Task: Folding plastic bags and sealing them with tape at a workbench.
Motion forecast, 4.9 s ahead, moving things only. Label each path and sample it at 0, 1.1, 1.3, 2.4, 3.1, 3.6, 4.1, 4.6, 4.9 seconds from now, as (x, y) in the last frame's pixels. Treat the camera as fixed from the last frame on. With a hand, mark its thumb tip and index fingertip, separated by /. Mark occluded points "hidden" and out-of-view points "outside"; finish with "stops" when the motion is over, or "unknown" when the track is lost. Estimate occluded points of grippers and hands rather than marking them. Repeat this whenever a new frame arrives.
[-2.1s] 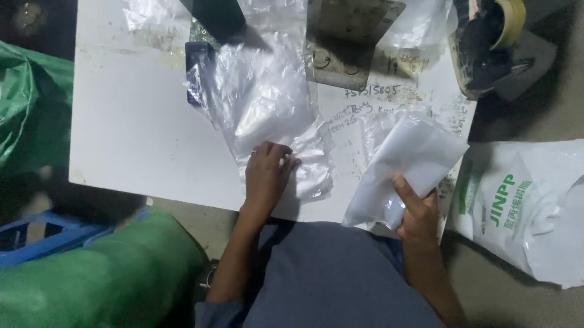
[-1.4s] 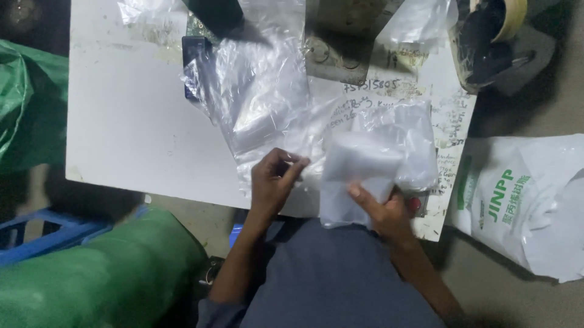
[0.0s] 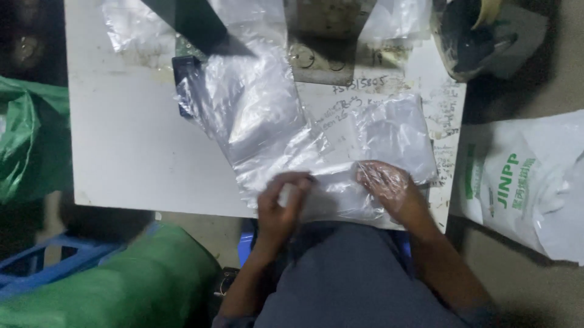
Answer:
folded stack of clear plastic bags: (336, 191) hidden hidden hidden (287, 180) (287, 159) (289, 168) (307, 180) (395, 149)
stack of clear plastic bags: (255, 114) (322, 204) (322, 210) (297, 164) (281, 149) (282, 152) (286, 164) hidden hidden
left hand: (307, 182)/(308, 173) (299, 229)/(309, 224) (302, 226)/(297, 236) (302, 187)/(282, 167) (279, 177)/(261, 163) (290, 178)/(278, 166) (286, 162)/(265, 135) (283, 191)/(283, 166) (226, 3)/outside
right hand: (365, 182)/(361, 177) (367, 186)/(369, 169) (344, 216)/(326, 198) (308, 198)/(307, 181) (293, 177)/(298, 155) (303, 144)/(318, 116) (295, 164)/(328, 159) (328, 200)/(327, 173) (400, 185)/(394, 158)

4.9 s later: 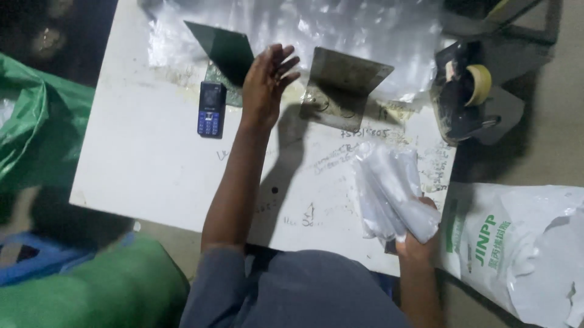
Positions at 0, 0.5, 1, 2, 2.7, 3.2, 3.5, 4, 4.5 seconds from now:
folded stack of clear plastic bags: (392, 196) (395, 204) (328, 186) (316, 209) (292, 179) (310, 185) (302, 197) (307, 217) (308, 217)
clear plastic wrapper bag: hidden (307, 21) (252, 148) (271, 197) (274, 169) (306, 186) (302, 197) (307, 217) (308, 217)
left hand: (267, 51)/(280, 46) (312, 18)/(310, 24) (227, 180)/(231, 179) (293, 185)/(290, 185) (328, 205)/(328, 196) (326, 193)/(333, 175) (309, 182)/(298, 173) (302, 198)/(297, 188) (302, 194)/(301, 183)
right hand: (395, 229)/(390, 203) (416, 215)/(418, 206) (346, 220)/(333, 184) (334, 262)/(320, 207) (322, 222)/(322, 203) (351, 169)/(343, 159) (321, 174)/(317, 153) (313, 205)/(320, 159) (304, 207)/(310, 169)

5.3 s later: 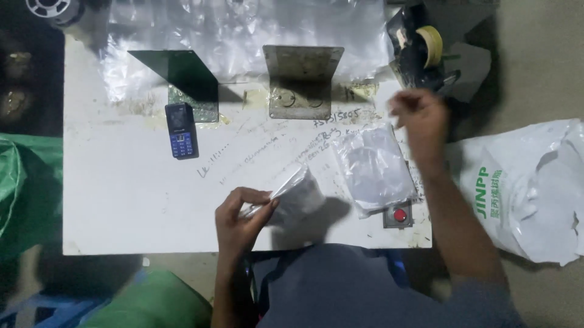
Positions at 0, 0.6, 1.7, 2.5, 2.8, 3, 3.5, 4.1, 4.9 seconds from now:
folded stack of clear plastic bags: (290, 196) (301, 187) (383, 160) outside (528, 210) hidden hidden hidden hidden
taped packet of plastic bags: (374, 169) (374, 169) (389, 188) outside hidden hidden hidden hidden hidden
clear plastic wrapper bag: (290, 196) (301, 187) (383, 160) outside (528, 210) hidden hidden hidden hidden
stack of clear plastic bags: hidden hidden hidden hidden hidden (318, 30) (318, 30) (328, 14) (425, 48)
stack of clear plastic bags: hidden hidden hidden hidden hidden (193, 21) (193, 21) (170, 22) (269, 164)
left hand: (280, 203)/(267, 201) (311, 202)/(309, 209) (366, 171)/(341, 154) (360, 168)/(362, 166) (360, 167)/(360, 166) (360, 164)/(361, 164) (281, 143)/(292, 142) (127, 22)/(148, 44) (235, 149)/(235, 130)
right hand: (391, 104)/(397, 94) (451, 91)/(447, 109) (380, 163)/(409, 140) outside (512, 218)/(545, 220) (505, 232)/(502, 217) (426, 166)/(420, 155) (348, 27)/(357, 33) (453, 91)/(460, 47)

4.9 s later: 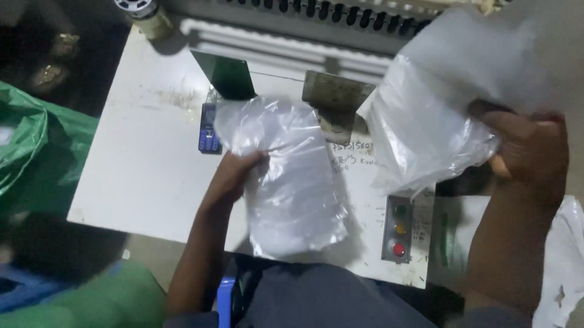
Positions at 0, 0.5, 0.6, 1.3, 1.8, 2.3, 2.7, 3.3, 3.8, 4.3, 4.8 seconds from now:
stack of clear plastic bags: (447, 105) (329, 263) (325, 268) (346, 254) (333, 204) (389, 204) (392, 202) (384, 205) (368, 203) (374, 201) (359, 219)
stack of clear plastic bags: (287, 178) (275, 164) stops
single clear plastic bag: hidden hidden hidden hidden hidden hidden (299, 181) (314, 172) (318, 176) (326, 176) (351, 197)
left hand: (265, 156)/(265, 140) (316, 288)/(315, 246) (306, 288)/(317, 278) (326, 248)/(309, 224) (332, 196)/(334, 210) (293, 221)/(282, 208) (307, 214)/(297, 204) (299, 194)/(297, 190) (292, 191)/(298, 199) (304, 190)/(308, 204) (353, 232)/(350, 229)
right hand: (469, 144)/(479, 109) (364, 307)/(359, 299) (358, 276)/(346, 249) (359, 271)/(355, 255) (345, 241)/(348, 212) (380, 219)/(393, 198) (381, 220)/(395, 199) (373, 228)/(389, 203) (354, 221)/(363, 208) (362, 216)/(372, 204) (361, 253)/(351, 241)

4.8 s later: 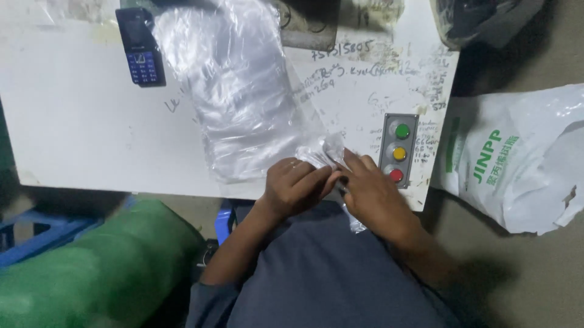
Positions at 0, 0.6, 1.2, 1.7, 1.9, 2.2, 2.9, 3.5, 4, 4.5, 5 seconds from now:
stack of clear plastic bags: (333, 169) (332, 162) (305, 157) (248, 193) (248, 193) (248, 193) (248, 193) (248, 193) (260, 151) (260, 141) (268, 138)
stack of clear plastic bags: (235, 91) (235, 91) (235, 91) (241, 82) (259, 116) (316, 193) (308, 187) (295, 153) (384, 83) (306, 141) (301, 142)
single clear plastic bag: (315, 146) (327, 158) (305, 157) (248, 193) (248, 193) (248, 193) (248, 193) (257, 167) (262, 151) hidden hidden
left hand: (335, 174)/(331, 170) (351, 166)/(349, 153) (328, 177)/(323, 154) (232, 90)/(232, 95) (268, 179)/(248, 170) (279, 250)/(279, 247) (286, 202)/(266, 177) (287, 159)/(270, 147) (282, 172)/(286, 164) (303, 145)/(297, 114) (304, 153)/(291, 117)
right hand: (349, 190)/(337, 177) (370, 190)/(357, 169) (371, 144)/(378, 127) (288, 115)/(316, 84) (362, 148)/(351, 65) (351, 209)/(353, 173) (384, 213)/(305, 161) (308, 173)/(307, 151) (379, 118)/(391, 143) (328, 148)/(343, 116) (297, 146)/(335, 142)

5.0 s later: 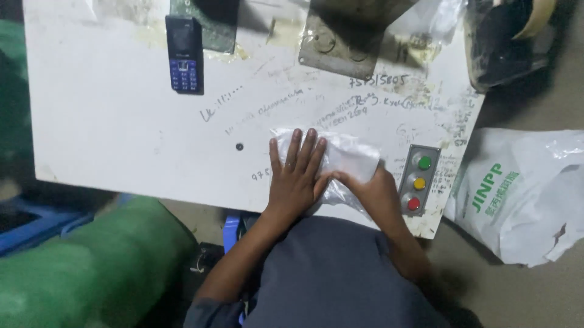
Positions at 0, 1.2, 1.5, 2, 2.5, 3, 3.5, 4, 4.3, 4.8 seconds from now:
stack of clear plastic bags: (328, 169) (418, 194) (391, 195) (246, 228) (316, 233) (322, 237) (381, 182) (403, 168) (429, 170) (362, 185)
clear plastic wrapper bag: hidden outside (245, 9) (221, 142) (186, 143) (186, 143) (278, 128) (336, 132) (361, 134) (333, 162)
left hand: (335, 175)/(327, 141) outside (235, 65)/(232, 56) (205, 174)/(208, 167) (156, 162)/(152, 148) (262, 164)/(247, 159) (306, 120)/(308, 122) (381, 173)/(380, 163) (420, 215)/(415, 207) (350, 145)/(366, 119)
right hand: (329, 169)/(362, 167) (379, 232)/(385, 187) (373, 233)/(373, 186) (322, 219)/(314, 170) (365, 246)/(361, 186) (341, 194)/(321, 174) (373, 164)/(357, 144) (362, 171)/(362, 167) (369, 173)/(366, 147) (367, 136)/(371, 100)

